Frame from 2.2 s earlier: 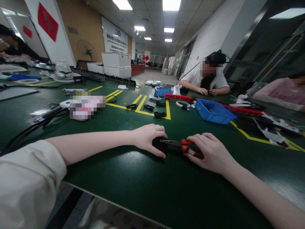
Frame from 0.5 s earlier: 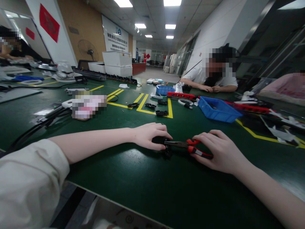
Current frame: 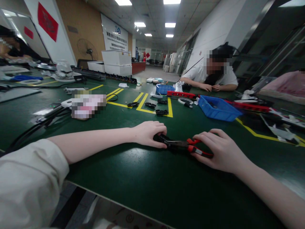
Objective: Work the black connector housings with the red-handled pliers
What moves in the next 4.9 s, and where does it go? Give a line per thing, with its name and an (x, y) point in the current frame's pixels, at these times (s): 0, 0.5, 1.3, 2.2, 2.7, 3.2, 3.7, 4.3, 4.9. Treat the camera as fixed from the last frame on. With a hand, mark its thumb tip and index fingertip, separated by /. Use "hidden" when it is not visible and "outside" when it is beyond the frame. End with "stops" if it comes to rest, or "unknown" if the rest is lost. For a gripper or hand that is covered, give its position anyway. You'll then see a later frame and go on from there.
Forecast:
left hand: (166, 148)/(163, 137) (167, 148)/(157, 138) (168, 146)/(156, 138) (168, 146)/(157, 139) (166, 145)/(166, 134) (167, 146)/(163, 137) (167, 145)/(163, 138) (168, 145)/(162, 137) (167, 146)/(159, 137)

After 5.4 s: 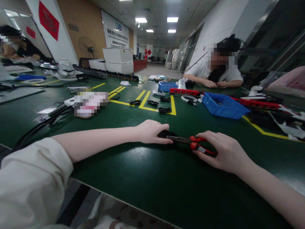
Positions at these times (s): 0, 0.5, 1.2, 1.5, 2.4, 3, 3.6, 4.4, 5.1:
red-handled needle-nose pliers: (193, 142) (191, 143) (193, 139) (193, 138) (197, 136) (205, 134) (206, 119) (185, 133) (185, 134)
left hand: (172, 142)/(163, 134) (170, 144)/(170, 134) (171, 142)/(168, 134) (171, 142)/(168, 135) (170, 146)/(171, 130) (167, 147)/(171, 128) (165, 154)/(178, 138) (165, 142)/(170, 132) (169, 150)/(178, 136)
right hand: (195, 148)/(195, 139) (194, 149)/(195, 139) (196, 145)/(195, 132) (197, 142)/(194, 126) (199, 142)/(197, 131) (211, 139)/(203, 129) (195, 122)/(204, 116) (178, 135)/(184, 133) (180, 136)/(185, 132)

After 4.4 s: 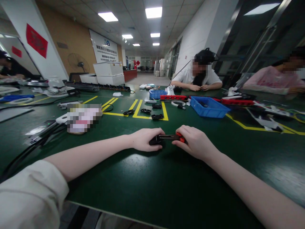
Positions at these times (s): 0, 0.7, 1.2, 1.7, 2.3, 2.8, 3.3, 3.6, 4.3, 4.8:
red-handled needle-nose pliers: (177, 137) (177, 138) (175, 141) (175, 142) (175, 141) (175, 140) (175, 142) (176, 142) stops
left hand: (161, 148)/(164, 137) (165, 156)/(172, 140) (165, 156)/(172, 139) (166, 150)/(168, 139) (166, 147)/(165, 137) (165, 151)/(170, 131) (164, 155)/(168, 135) (164, 159)/(172, 135) (165, 162)/(169, 141) (166, 161)/(169, 143)
right hand: (171, 140)/(177, 137) (173, 140)/(177, 136) (170, 143)/(175, 140) (172, 144)/(175, 142) (176, 143)/(176, 143) (176, 143)/(178, 143) (176, 145)/(178, 144) (176, 145)/(179, 145) (176, 146)/(178, 146) (177, 147)/(179, 147)

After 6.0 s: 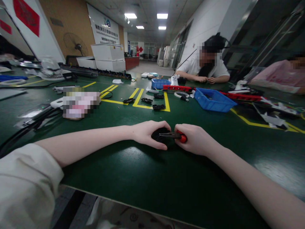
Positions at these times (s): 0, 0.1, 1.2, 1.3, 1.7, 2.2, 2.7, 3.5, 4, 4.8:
left hand: (166, 150)/(170, 133) (167, 148)/(170, 133) (166, 144)/(167, 125) (166, 144)/(167, 124) (166, 147)/(168, 125) (164, 144)/(174, 120) (168, 144)/(169, 124) (167, 144)/(171, 120) (168, 144)/(168, 124) (168, 144)/(169, 123)
right hand: (177, 139)/(180, 138) (177, 138)/(180, 138) (177, 136)/(179, 135) (177, 136)/(179, 135) (177, 136)/(179, 135) (178, 136)/(179, 134) (178, 134)/(177, 128) (177, 134)/(182, 134) stops

